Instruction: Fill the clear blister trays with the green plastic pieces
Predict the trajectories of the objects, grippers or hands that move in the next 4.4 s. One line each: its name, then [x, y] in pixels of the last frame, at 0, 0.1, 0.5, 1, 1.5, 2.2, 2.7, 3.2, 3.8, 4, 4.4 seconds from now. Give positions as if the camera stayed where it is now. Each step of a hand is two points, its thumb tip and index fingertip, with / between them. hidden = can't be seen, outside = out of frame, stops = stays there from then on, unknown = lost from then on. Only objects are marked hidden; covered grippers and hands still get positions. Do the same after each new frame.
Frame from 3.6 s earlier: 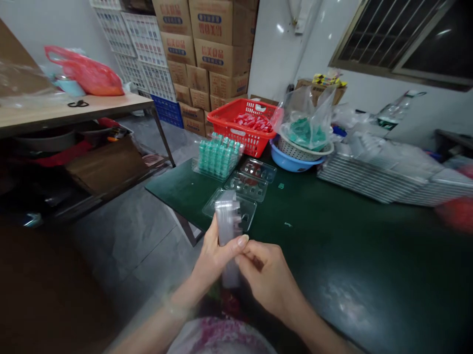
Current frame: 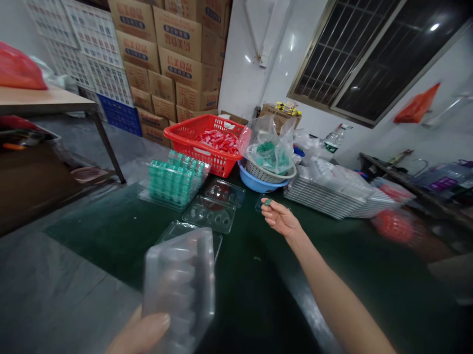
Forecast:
stack of clear blister trays: hidden [187, 289] [265, 307] stops
small green plastic piece: [268, 203] [265, 206] [277, 220] [281, 264] [264, 275] [250, 264] [219, 218] hidden hidden hidden hidden
right hand: [271, 203]/[263, 201] [270, 206]/[262, 204] [281, 220]/[273, 217] [282, 270]/[268, 264] [268, 280]/[251, 276] [257, 267]/[251, 259] [219, 218]/[220, 215] [216, 189]/[214, 186] stops

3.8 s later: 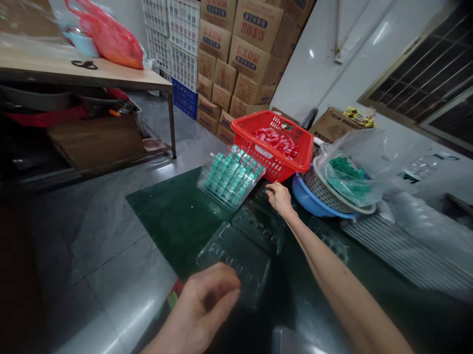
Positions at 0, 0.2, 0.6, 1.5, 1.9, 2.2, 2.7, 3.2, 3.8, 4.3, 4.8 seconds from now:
left hand: [239, 291]/[240, 298] [240, 289]/[241, 297] [242, 292]/[245, 299] [234, 311]/[238, 317] [243, 311]/[247, 319] [245, 307]/[249, 313] [243, 303]/[246, 310] [242, 301]/[246, 306] [243, 247]/[243, 224] [248, 306]/[249, 307] [252, 305]/[249, 307]
right hand: [268, 191]/[265, 187] [268, 191]/[265, 187] [267, 192]/[265, 190] [271, 189]/[266, 185] [262, 194]/[259, 191] [261, 192]/[260, 192] [260, 194]/[264, 193] [262, 193]/[266, 192] [260, 235]/[260, 232] [260, 320]/[258, 291] [267, 300]/[270, 277]

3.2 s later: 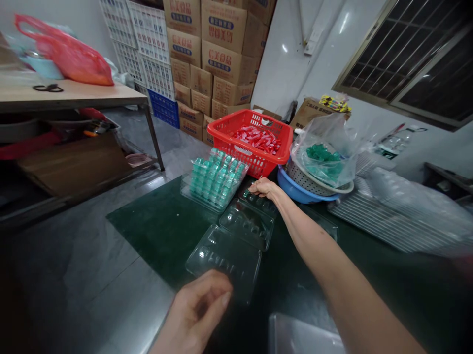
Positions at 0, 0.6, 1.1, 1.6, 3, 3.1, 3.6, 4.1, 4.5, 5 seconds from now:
stack of clear blister trays: [305, 336] [305, 336] [305, 336] [305, 336] [305, 336] [305, 336] [305, 336] [305, 336] [305, 336] [302, 350]
small green plastic piece: hidden hidden [228, 298] [236, 296] [255, 213] [257, 196] [248, 191] hidden hidden hidden
left hand: [229, 297]/[234, 301] [220, 245]/[221, 224] [225, 299]/[227, 300] [230, 298]/[228, 301] [224, 261]/[221, 244] [209, 260]/[207, 245] [180, 254]/[180, 245] [184, 255]/[185, 246] [179, 253]/[180, 244] outside
right hand: [249, 191]/[252, 190] [238, 231]/[238, 229] [236, 309]/[233, 284] [244, 291]/[248, 269] [257, 217]/[257, 213] [259, 200]/[259, 197] [248, 191]/[249, 190] [246, 194]/[245, 194] [248, 189]/[247, 180] [363, 315]/[353, 297]

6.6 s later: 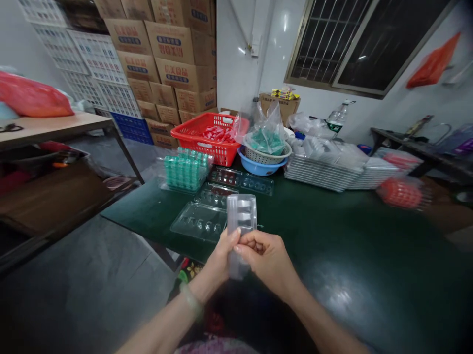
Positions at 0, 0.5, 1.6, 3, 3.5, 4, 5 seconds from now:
stack of clear blister trays: [242, 232] [241, 237] [198, 245] [221, 246] [176, 241] [201, 246] [239, 242]
clear blister tray: hidden hidden hidden hidden [248, 228] [251, 231] [238, 229]
left hand: [235, 228]/[243, 231] [237, 239]/[241, 242] [194, 246]/[200, 236] [221, 245]/[220, 230] [172, 243]/[180, 233] [198, 246]/[204, 240] [241, 243]/[248, 242]
right hand: [240, 248]/[238, 251] [241, 252]/[240, 265] [256, 215]/[256, 214] [230, 256]/[236, 266] [256, 246]/[254, 249] [258, 247]/[259, 253] [243, 265]/[243, 269]

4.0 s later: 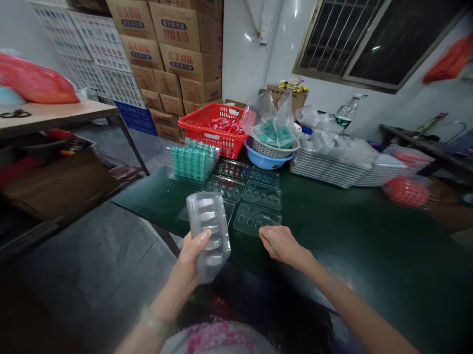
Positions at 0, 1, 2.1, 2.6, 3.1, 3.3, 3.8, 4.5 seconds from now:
stack of clear blister trays: [208, 234] [251, 233] [237, 223] [263, 223] [260, 230] [259, 230] [264, 221] [250, 221]
clear blister tray: [258, 221] [248, 218] stops
left hand: [211, 232]/[215, 227] [251, 230]/[257, 231] [242, 214]/[240, 206] [261, 216]/[267, 212] [253, 221]/[266, 218] [253, 221]/[265, 218] [263, 218]/[262, 212] [257, 218]/[258, 214]
right hand: [265, 237]/[266, 242] [254, 251]/[253, 255] [304, 193]/[300, 194] [263, 229]/[277, 193] unknown

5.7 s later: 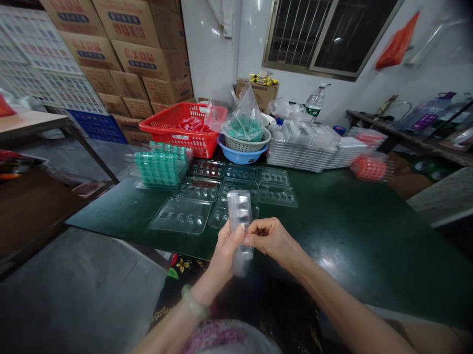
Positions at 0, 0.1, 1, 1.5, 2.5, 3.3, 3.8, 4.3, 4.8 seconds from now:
stack of clear blister trays: [240, 229] [238, 228] [241, 226] [217, 220] [278, 232] [256, 217] [286, 224] [287, 228] [261, 212]
clear blister tray: hidden hidden hidden [284, 228] [296, 217] stops
clear blister tray: hidden hidden hidden hidden hidden [306, 177] [316, 178] stops
left hand: [240, 226]/[247, 223] [243, 226]/[247, 220] [248, 225]/[248, 216] [219, 218]/[224, 214] [281, 232]/[287, 235] [260, 208]/[260, 206] [287, 219]/[291, 221] [298, 231]/[294, 223] [266, 209]/[266, 205]
right hand: [244, 239]/[249, 244] [245, 239]/[246, 243] [252, 235]/[255, 243] [298, 247]/[292, 251] [279, 249]/[282, 260] [315, 190]/[310, 190] [287, 243]/[285, 245] [292, 244]/[294, 253] [343, 222]/[338, 224]

